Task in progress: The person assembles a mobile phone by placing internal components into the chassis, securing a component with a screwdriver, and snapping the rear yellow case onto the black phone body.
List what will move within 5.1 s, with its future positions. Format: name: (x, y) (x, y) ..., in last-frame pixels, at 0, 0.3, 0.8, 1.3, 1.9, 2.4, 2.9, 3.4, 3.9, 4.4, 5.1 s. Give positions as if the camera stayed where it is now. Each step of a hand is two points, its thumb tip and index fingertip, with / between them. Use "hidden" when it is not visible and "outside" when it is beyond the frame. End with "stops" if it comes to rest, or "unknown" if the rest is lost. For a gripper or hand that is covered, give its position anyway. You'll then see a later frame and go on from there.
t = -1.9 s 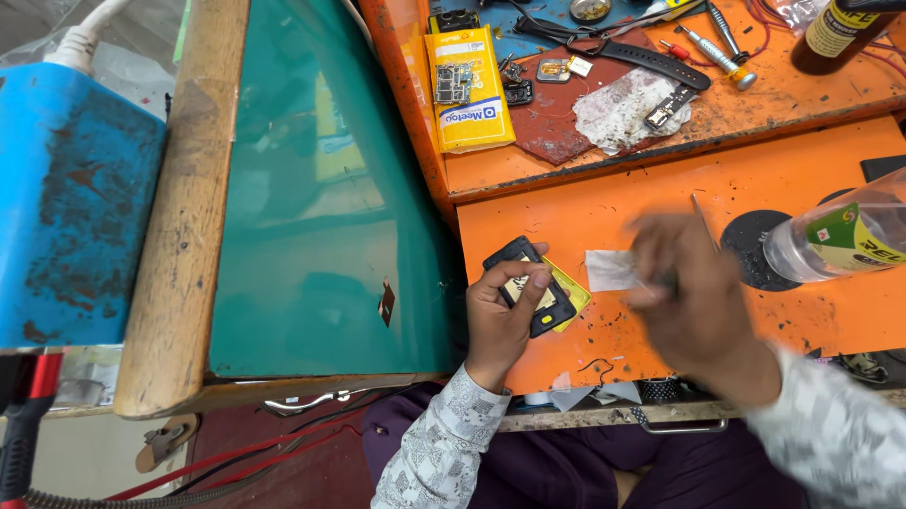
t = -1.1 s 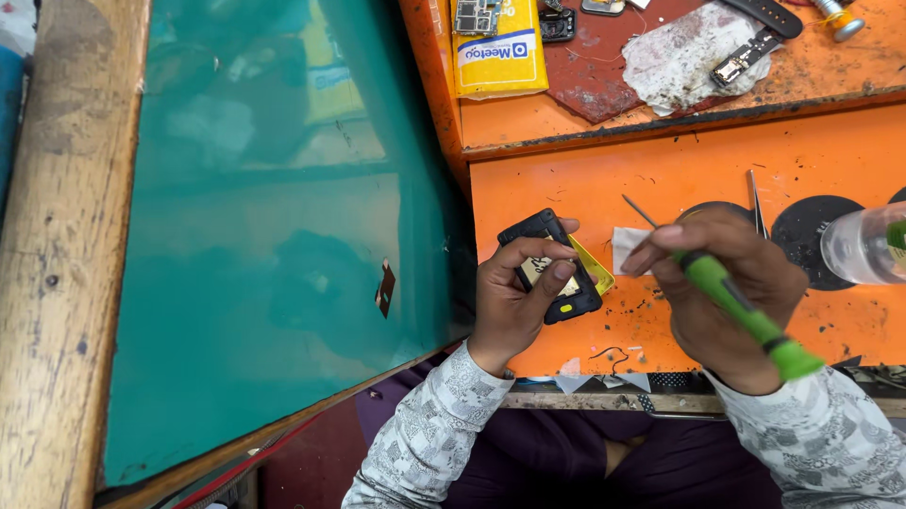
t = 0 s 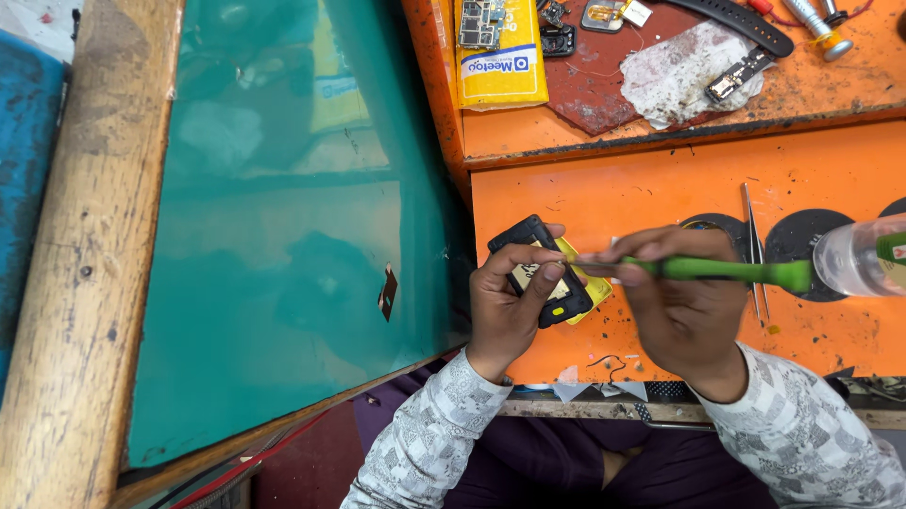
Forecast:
black phone body: (541, 271) (541, 274) (542, 275) (540, 274) (548, 275) (556, 285) (562, 287) (568, 301) (556, 300) stops
green-handled screwdriver: (694, 269) (698, 274) (698, 275) (692, 278) (703, 278) (676, 282) (661, 287) (653, 269) (658, 271) (656, 293) (644, 289)
left hand: (559, 270)/(561, 260) (561, 273)/(563, 262) (565, 276)/(565, 265) (563, 275)/(563, 263) (571, 275)/(504, 201) (584, 284)/(537, 217) (582, 287)/(537, 221) (586, 295)/(583, 240) (572, 289)/(559, 236) stops
right hand: (628, 267)/(649, 247) (629, 270)/(646, 252) (624, 276)/(642, 256) (619, 278)/(639, 258) (627, 268)/(648, 249) (608, 264)/(624, 254) (602, 264)/(618, 248) (613, 273)/(727, 258) (663, 276)/(744, 263) (667, 308)/(725, 304) (659, 313)/(695, 308)

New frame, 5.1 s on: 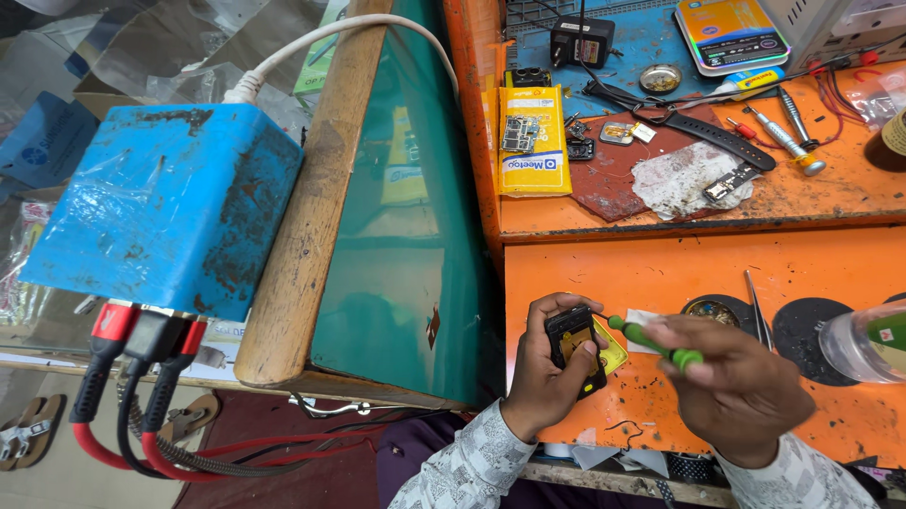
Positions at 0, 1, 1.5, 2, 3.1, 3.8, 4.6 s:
black phone body: (575, 351) (568, 345) (568, 342) (568, 338) (560, 332) (562, 334) (571, 344)
green-handled screwdriver: (651, 341) (818, 248) (678, 124) (676, 126) (680, 311) (691, 312) (698, 322)
left hand: (589, 343)/(578, 302) (581, 332)/(554, 285) (573, 342)/(551, 295) (571, 330)/(552, 294) (583, 317)/(582, 317) (588, 325)/(583, 319) (600, 334)/(595, 328)
right hand: (666, 363)/(695, 356) (814, 234)/(888, 200) (667, 153)/(679, 129) (673, 147)/(680, 120) (654, 308)/(640, 313) (641, 324)/(656, 304) (647, 342)/(660, 321)

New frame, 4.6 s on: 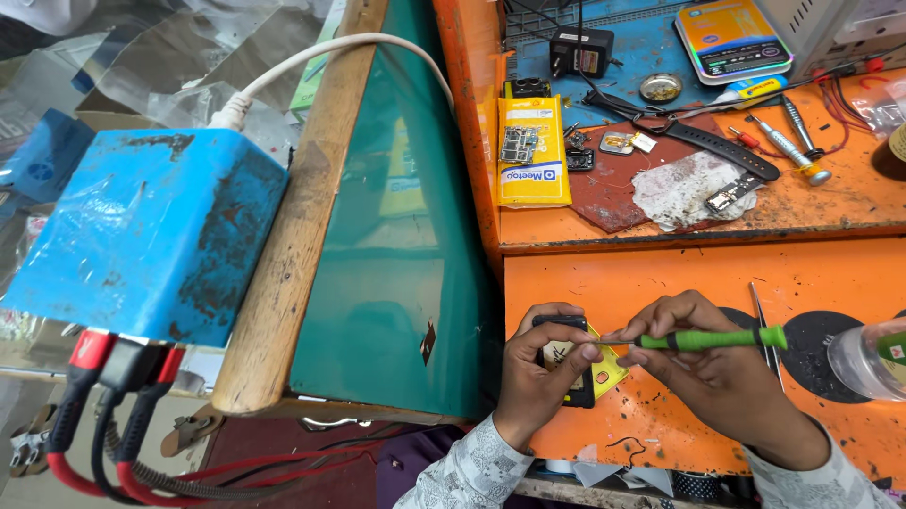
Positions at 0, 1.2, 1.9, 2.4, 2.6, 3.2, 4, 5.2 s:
black phone body: (563, 361) (569, 353) (577, 347) (578, 350) (579, 350) (585, 353) stops
green-handled screwdriver: (694, 339) (651, 358) (660, 383) (649, 390) (642, 385) (664, 374) (654, 387) (633, 397)
left hand: (593, 351)/(588, 344) (586, 348)/(558, 311) (598, 357)/(581, 305) (595, 362)/(578, 304) (598, 362)/(579, 305) (601, 367)/(586, 308) stops
right hand: (641, 359)/(655, 338) (596, 353)/(612, 342) (592, 360)/(621, 352) (589, 367)/(612, 346) (592, 365)/(623, 340) (744, 382)/(648, 356) (651, 412)/(703, 408) (627, 428)/(662, 421)

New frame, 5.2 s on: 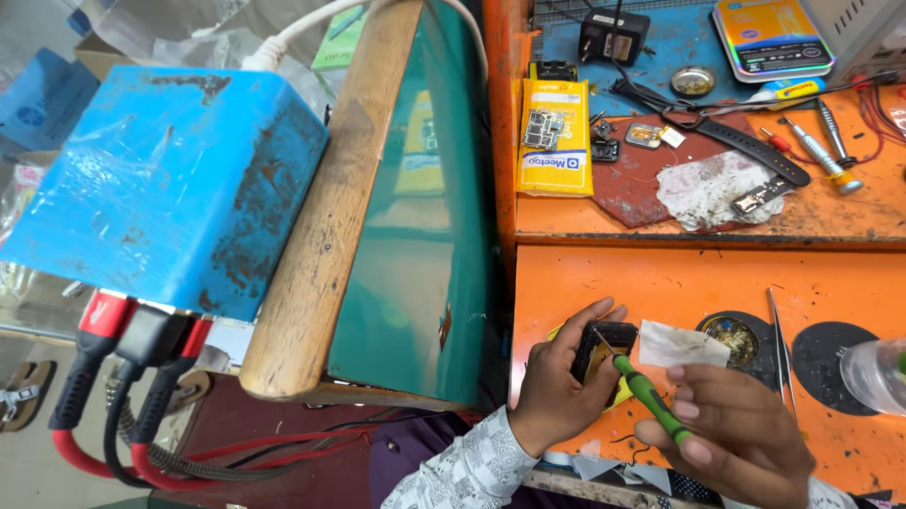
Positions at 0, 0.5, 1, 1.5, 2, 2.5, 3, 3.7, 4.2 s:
green-handled screwdriver: (651, 397) (648, 404) (640, 404) (644, 410) (637, 406) (628, 415) (633, 408) (650, 416) (636, 407)
right hand: (641, 428)/(685, 424) (635, 448)/(690, 447) (634, 454)/(684, 455) (626, 444)/(695, 459) (628, 445)/(673, 452) (628, 470)/(654, 480) (637, 477)/(671, 470) (639, 474)/(691, 471) (654, 500)/(676, 482)

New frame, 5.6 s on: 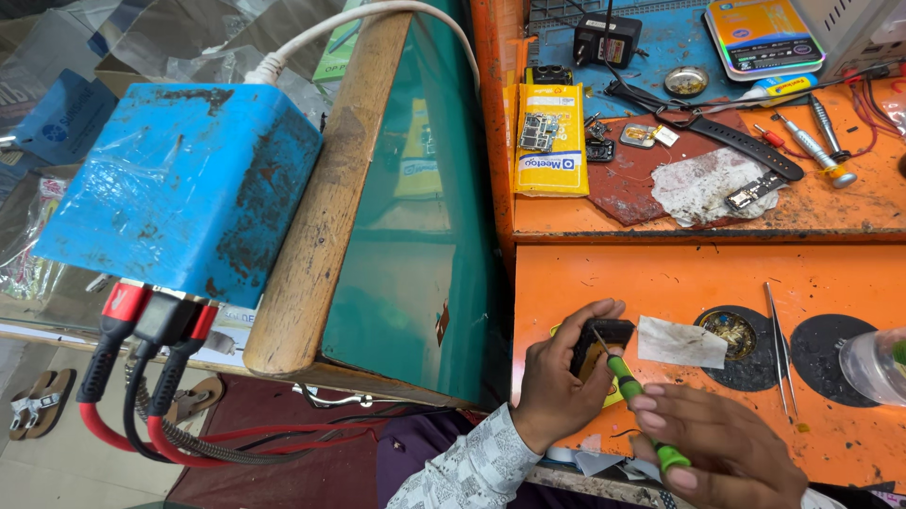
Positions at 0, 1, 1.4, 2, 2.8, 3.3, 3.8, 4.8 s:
black phone body: (600, 346) (591, 343) (588, 341) (579, 338) (603, 345) (606, 355) (600, 357) (561, 324)
green-handled screwdriver: (637, 399) (655, 403) (648, 402) (680, 421) (678, 423) (677, 445) (661, 440) (698, 439)
left hand: (615, 353)/(605, 303) (605, 344)/(598, 300) (601, 342)/(591, 298) (590, 341)/(581, 300) (590, 351)/(595, 340) (593, 356)/(601, 355) (608, 366)/(609, 361) (579, 328)/(558, 310)
right hand: (632, 471)/(669, 462) (649, 449)/(714, 450) (651, 455)/(694, 449) (681, 485)/(741, 464) (681, 425)/(693, 411) (664, 449)/(671, 425) (669, 452)/(665, 425) (706, 414)/(671, 393)

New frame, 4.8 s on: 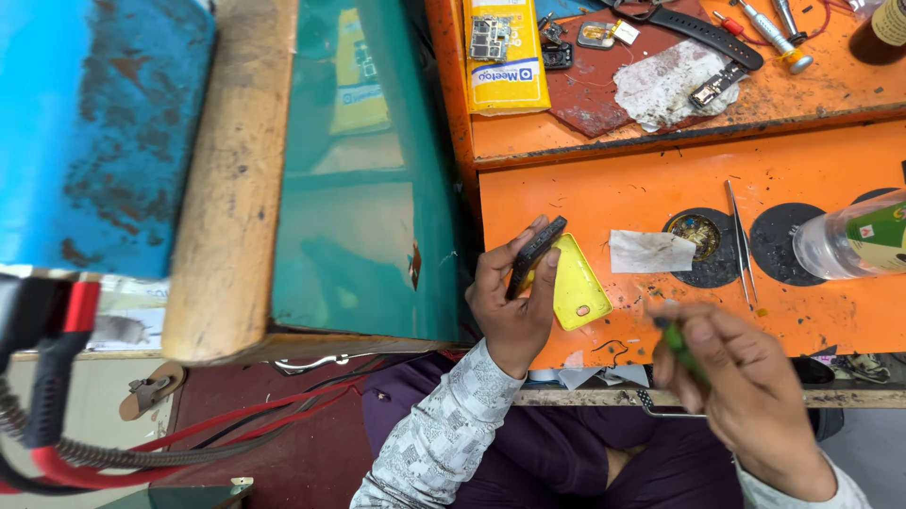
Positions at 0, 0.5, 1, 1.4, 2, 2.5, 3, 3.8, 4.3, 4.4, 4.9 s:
green-handled screwdriver: (679, 348) (629, 44) (637, 46) (622, 48) (642, 68) (671, 83) (618, 232) (720, 145) (652, 175) (648, 177) (647, 182)
left hand: (554, 256)/(530, 240) (544, 244)/(524, 213) (548, 245)/(529, 206) (547, 246)/(533, 211) (544, 242)/(553, 228) (549, 240)/(557, 229) (563, 251)/(559, 246) (545, 244)/(546, 241) stops
right hand: (686, 322)/(650, 307) (620, 54)/(620, 42) (626, 53)/(625, 37) (617, 62)/(616, 34) (625, 67)/(626, 59) (626, 102)/(627, 87) (579, 249)/(582, 225) (662, 203)/(645, 139) (597, 211)/(583, 206) (594, 214)/(580, 210) (589, 227)/(580, 211)

